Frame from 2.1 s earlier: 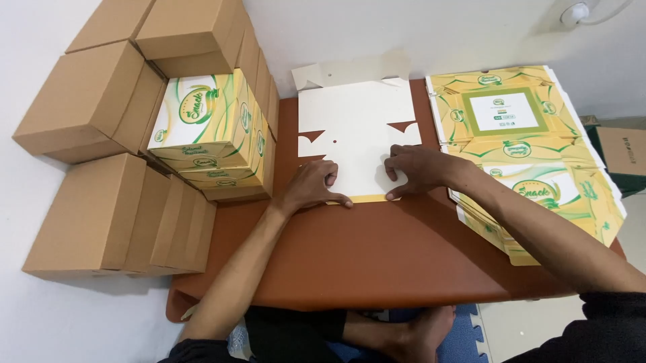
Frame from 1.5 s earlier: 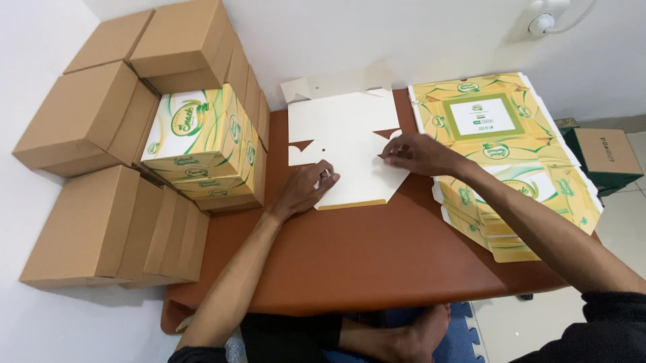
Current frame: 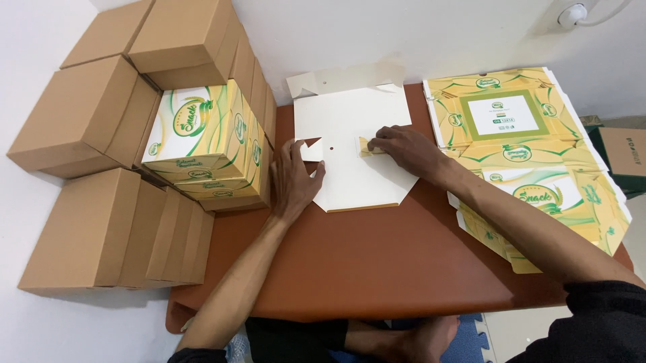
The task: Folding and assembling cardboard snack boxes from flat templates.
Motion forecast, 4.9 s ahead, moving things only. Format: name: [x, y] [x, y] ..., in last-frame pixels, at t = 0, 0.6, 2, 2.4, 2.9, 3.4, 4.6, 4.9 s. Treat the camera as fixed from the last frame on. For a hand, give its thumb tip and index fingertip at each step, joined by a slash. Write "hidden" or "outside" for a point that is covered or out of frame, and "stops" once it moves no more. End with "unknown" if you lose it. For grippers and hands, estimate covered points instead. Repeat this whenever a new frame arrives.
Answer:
white and yellow snack box template: [352, 139] [354, 136] [352, 137] [355, 142] [356, 137] [356, 134] [361, 154] [359, 155]
left hand: [323, 164]/[304, 140] [332, 173]/[335, 149] [334, 167]/[321, 133] [316, 160]/[334, 137] [345, 179]/[338, 172] [346, 223]/[344, 186] [322, 163]/[306, 159] [324, 164]/[322, 145]
right hand: [383, 147]/[372, 146] [380, 150]/[356, 142] [376, 152]/[369, 146] [395, 153]/[394, 145] [394, 195]/[386, 161] [399, 188]/[396, 183] [392, 157]/[387, 136] [391, 163]/[376, 155]

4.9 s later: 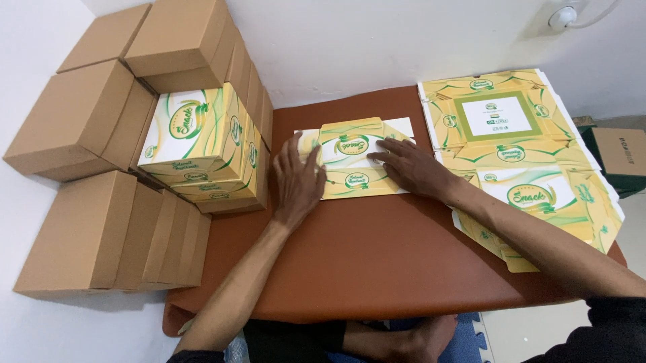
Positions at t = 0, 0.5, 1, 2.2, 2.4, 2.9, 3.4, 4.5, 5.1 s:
white and yellow snack box template: [354, 157] [355, 158] [354, 158] [357, 153] [356, 155] [359, 167] [360, 166] [343, 168] [354, 193]
left hand: [320, 166]/[318, 147] [350, 186]/[339, 155] [344, 176]/[316, 145] [307, 182]/[330, 169] [312, 183]/[333, 175] [331, 188]/[344, 174] [337, 189]/[345, 172] [350, 183]/[330, 162] [329, 190]/[354, 175]
right hand: [386, 165]/[372, 156] [372, 188]/[372, 156] [380, 174]/[380, 146] [397, 164]/[377, 157] [410, 174]/[379, 165] [411, 188]/[378, 172] [378, 180]/[368, 167] [394, 170]/[371, 163] [371, 186]/[360, 172]

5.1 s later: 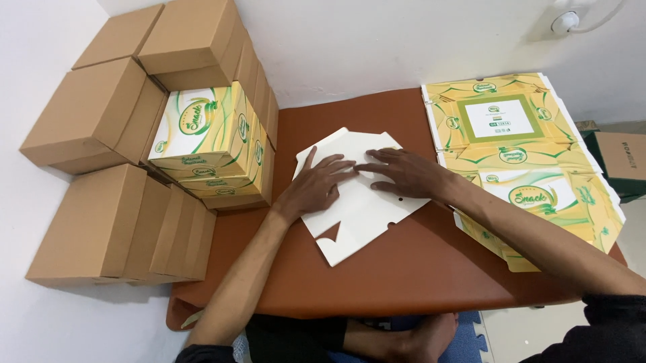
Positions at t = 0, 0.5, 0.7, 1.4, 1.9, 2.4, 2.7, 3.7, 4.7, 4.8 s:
white and yellow snack box template: [355, 192] [349, 179] [348, 178] [356, 167] [362, 158] stops
left hand: [331, 188]/[356, 174] [334, 163]/[341, 152] [318, 159]/[332, 147] [331, 155]/[328, 142] [351, 192]/[340, 161] [352, 198]/[340, 164] [353, 199]/[339, 164] [333, 170]/[333, 150] [318, 157]/[317, 137] [318, 152]/[315, 135]
right hand: [372, 185]/[362, 170] [367, 181]/[365, 158] [366, 183]/[368, 142] [365, 194]/[366, 168] [407, 159]/[404, 156] [409, 134]/[398, 121] [407, 129]/[400, 125] [384, 164]/[375, 152] [380, 176]/[370, 158] [380, 176]/[370, 157]

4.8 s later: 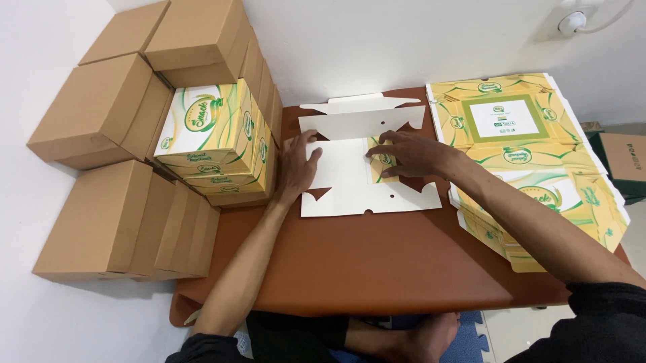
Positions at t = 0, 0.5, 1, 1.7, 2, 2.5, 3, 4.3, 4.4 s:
white and yellow snack box template: [361, 157] [363, 156] [362, 156] [362, 156] [361, 154] [363, 149] [362, 142] stops
left hand: [320, 149]/[318, 133] [320, 152]/[327, 139] [344, 171]/[348, 162] [341, 177]/[345, 135] [346, 182]/[354, 156] [352, 207]/[354, 179] [339, 184]/[347, 170] [347, 178]/[338, 160] [348, 174]/[336, 158]
right hand: [382, 175]/[372, 155] [381, 169]/[371, 155] [380, 169]/[358, 161] [376, 172]/[362, 160] [385, 187]/[376, 162] [390, 203]/[385, 176] [388, 159]/[394, 163] [385, 174]/[402, 173] [381, 174]/[402, 172]

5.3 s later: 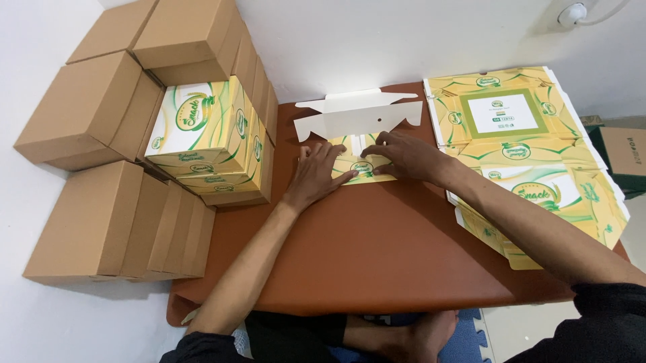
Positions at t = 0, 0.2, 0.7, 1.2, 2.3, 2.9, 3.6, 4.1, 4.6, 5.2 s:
white and yellow snack box template: [358, 139] [359, 139] [366, 141] [367, 151] [364, 151] [363, 154] [365, 152] [366, 153] [364, 151] [405, 132]
left hand: [356, 172]/[344, 151] [356, 172]/[345, 151] [351, 183]/[343, 181] [347, 201]/[353, 194] [348, 209]/[354, 200] [316, 173]/[311, 182] [347, 204]/[347, 196] [344, 211]/[350, 182] [327, 202]/[344, 179] [327, 162]/[334, 131]
right hand: [376, 173]/[368, 156] [375, 172]/[368, 151] [446, 200]/[405, 181] [429, 202]/[401, 178] [398, 172]/[381, 165] [392, 201]/[351, 176] [389, 202]/[364, 183] [400, 143]/[389, 124] [408, 119]/[399, 96] [463, 136]/[454, 109]

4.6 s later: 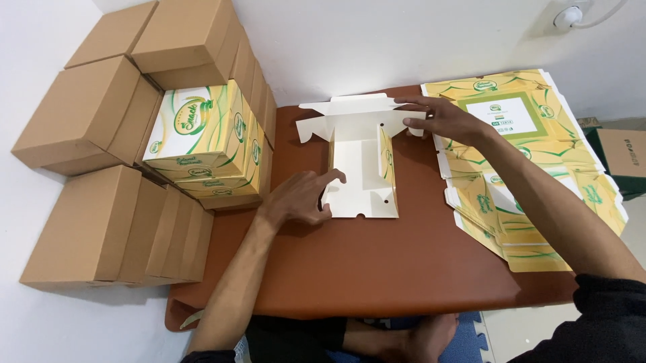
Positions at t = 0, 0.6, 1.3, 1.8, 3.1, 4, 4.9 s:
white and yellow snack box template: [361, 154] [403, 135] [404, 137] [399, 137] [387, 141] [386, 146] [384, 141]
left hand: [324, 206]/[342, 183] [325, 165]/[332, 135] [350, 178]/[342, 152] [342, 173]/[341, 167] [338, 169]/[339, 159] [350, 177]/[342, 175] [354, 181]/[357, 173]
right hand: [406, 122]/[397, 99] [462, 140]/[452, 113] [404, 168]/[398, 154] [382, 165]/[374, 154] [367, 177]/[361, 167] [438, 193]/[419, 166] [393, 172]/[394, 166]

